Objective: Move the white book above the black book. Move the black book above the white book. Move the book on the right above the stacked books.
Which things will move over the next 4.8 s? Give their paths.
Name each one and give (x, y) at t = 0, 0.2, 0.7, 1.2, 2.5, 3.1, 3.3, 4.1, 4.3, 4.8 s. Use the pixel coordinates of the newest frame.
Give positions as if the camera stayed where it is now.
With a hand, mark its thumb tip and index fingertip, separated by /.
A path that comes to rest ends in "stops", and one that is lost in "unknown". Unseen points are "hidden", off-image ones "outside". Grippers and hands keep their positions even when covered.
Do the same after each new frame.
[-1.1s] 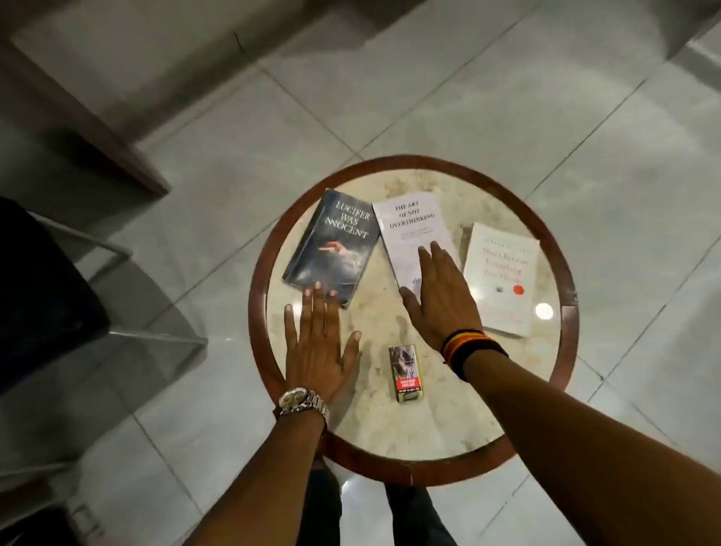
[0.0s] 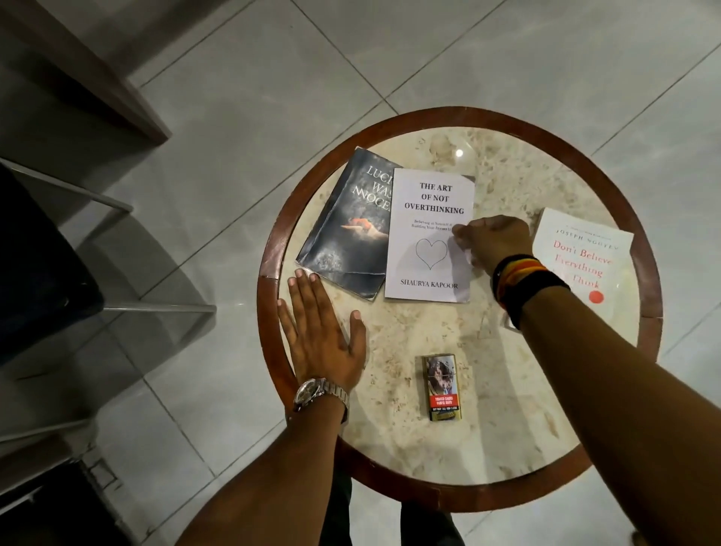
white book 'The Art of Not Overthinking': (429, 235) (425, 237) (416, 237) (479, 238) (478, 237) (487, 216) (452, 199) (375, 229) stops
white book with red title 'Don't Believe Everything You Think': (572, 276) (572, 276) (572, 276) (572, 276) (572, 276) (572, 276) (572, 276) (572, 276) (572, 276) (545, 264)
right hand: (459, 229)/(462, 235) (439, 235)/(472, 230) (367, 236)/(429, 195) (403, 225)/(454, 178) (445, 245)/(516, 212) (509, 190)/(519, 192) (474, 163)/(478, 164) (479, 221)/(489, 211) (550, 275)/(616, 275) (548, 262)/(562, 271)

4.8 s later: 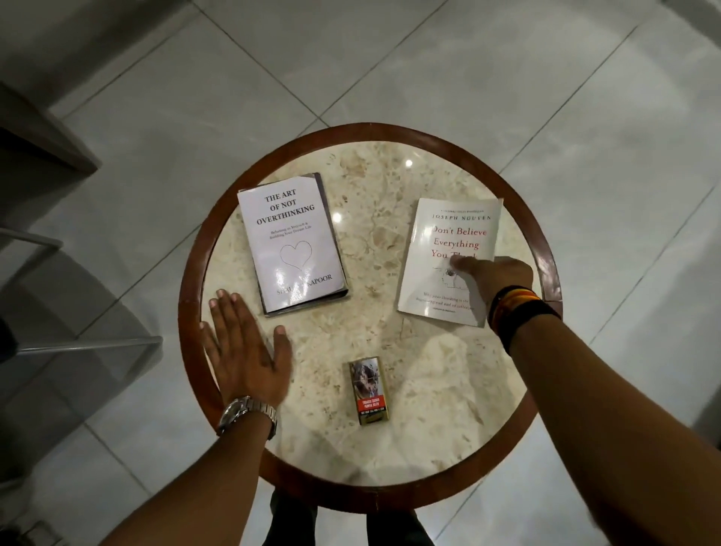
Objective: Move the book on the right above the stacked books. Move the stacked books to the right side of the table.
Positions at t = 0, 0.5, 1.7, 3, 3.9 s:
black book 'Lucifer Was Innocent': (296, 245) hidden hidden (431, 238) (479, 228)
white book with red title 'Don't Believe Everything You Think': (451, 261) (300, 214) (282, 238) (443, 243) (485, 232)
left hand: (275, 328)/(229, 297) (276, 328)/(230, 295) (273, 227)/(273, 244) (416, 229)/(395, 233) (273, 318)/(246, 290)
right hand: (453, 260)/(468, 266) (328, 217)/(326, 210) (297, 216)/(311, 233) (461, 229)/(460, 231) (434, 314)/(442, 294)

